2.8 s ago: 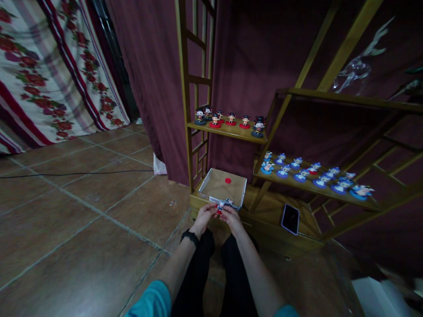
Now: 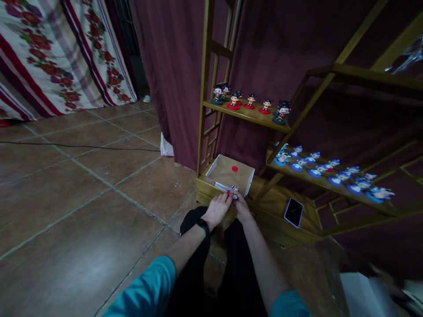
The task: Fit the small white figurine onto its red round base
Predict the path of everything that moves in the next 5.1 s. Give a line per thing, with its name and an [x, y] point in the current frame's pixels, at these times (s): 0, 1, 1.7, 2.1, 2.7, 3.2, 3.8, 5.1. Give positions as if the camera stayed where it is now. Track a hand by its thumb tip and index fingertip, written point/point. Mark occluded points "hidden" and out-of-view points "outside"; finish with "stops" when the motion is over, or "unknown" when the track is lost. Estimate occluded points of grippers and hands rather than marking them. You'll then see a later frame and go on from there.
small white figurine: [235, 196] [228, 191] [227, 191] [226, 192] [227, 193] [228, 196] [229, 202] [226, 197]
red round base: [229, 194] [227, 198] [225, 198] [225, 199] [228, 190] [229, 191] [230, 196] [224, 203]
left hand: [228, 204]/[234, 195] [229, 194]/[228, 193] [229, 197]/[227, 193] [229, 196]/[226, 191] [227, 194]/[226, 188] [227, 194]/[226, 191] [229, 200]/[228, 195] [226, 195]/[225, 198]

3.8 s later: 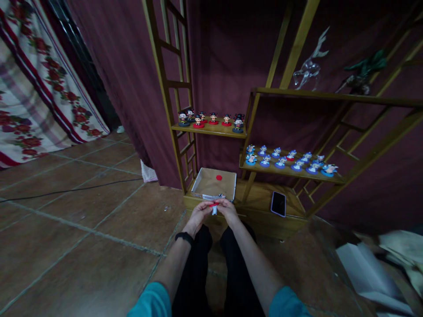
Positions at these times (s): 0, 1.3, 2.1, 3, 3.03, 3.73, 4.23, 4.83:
small white figurine: [215, 210] [212, 207] [212, 202] [211, 202] [211, 202] [212, 203] stops
red round base: [215, 204] [211, 213] [209, 204] [208, 206] [208, 206] stops

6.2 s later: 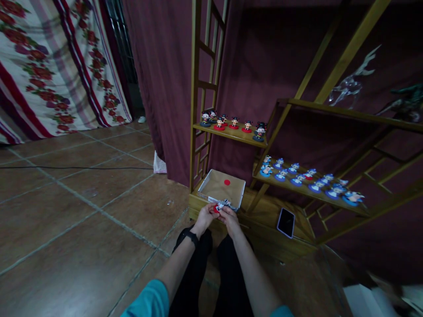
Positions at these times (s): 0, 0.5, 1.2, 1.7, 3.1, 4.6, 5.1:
small white figurine: [219, 207] [219, 206] [223, 208] [227, 211] [231, 210] [235, 173] [234, 122]
red round base: [215, 210] [215, 209] [218, 212] [221, 209] [224, 208] [231, 178] [233, 130]
left hand: [221, 216]/[219, 206] [221, 214]/[218, 205] [220, 216]/[223, 208] [219, 219]/[224, 209] [222, 221]/[228, 209] [216, 209]/[214, 201] unknown
right hand: [221, 211]/[220, 207] [221, 210]/[220, 206] [221, 212]/[221, 207] [222, 214]/[224, 208] [226, 215]/[228, 207] [236, 176]/[233, 174] [235, 125]/[234, 126]

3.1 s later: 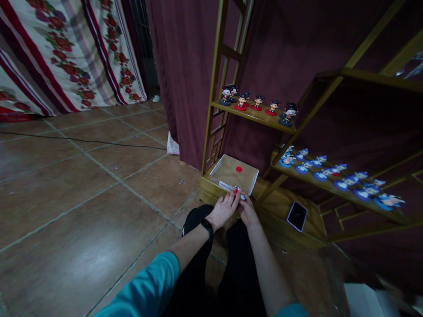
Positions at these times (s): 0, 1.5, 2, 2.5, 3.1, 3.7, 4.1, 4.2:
small white figurine: [242, 196] [254, 159] [260, 100] [255, 102] stops
red round base: [236, 193] [249, 163] [258, 109] [252, 111] stops
left hand: [233, 206]/[240, 195] [228, 193]/[226, 186] unknown
right hand: [238, 200]/[240, 193] [255, 161]/[252, 160] [261, 102]/[260, 103] [256, 106]/[255, 106] [250, 108]/[254, 106] [254, 160]/[248, 152] [244, 184]/[241, 183] unknown

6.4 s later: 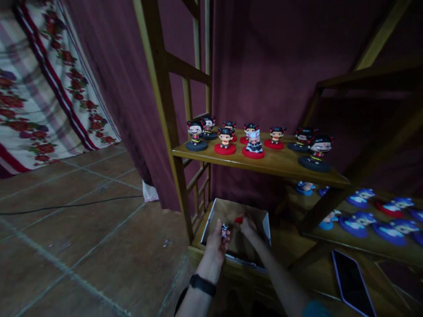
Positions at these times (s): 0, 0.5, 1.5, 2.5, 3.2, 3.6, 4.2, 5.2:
small white figurine: [224, 231] [223, 230] [230, 229] [245, 222] [242, 220] [243, 220] [242, 221] [240, 223]
red round base: [239, 220] [236, 244] [231, 240] [234, 232] [237, 228] stops
left hand: [221, 220]/[226, 229] [219, 220]/[226, 224] [229, 226]/[229, 229] [235, 238]/[234, 225] [238, 231]/[235, 221] [238, 226]/[238, 223] [237, 227]/[237, 225] [236, 230]/[234, 228]
right hand: [239, 223]/[237, 219] [239, 239]/[238, 236] [235, 235]/[232, 233] [247, 225]/[247, 221] [243, 224]/[243, 219] [244, 224]/[244, 218] [242, 224]/[243, 219] [240, 227]/[240, 222]

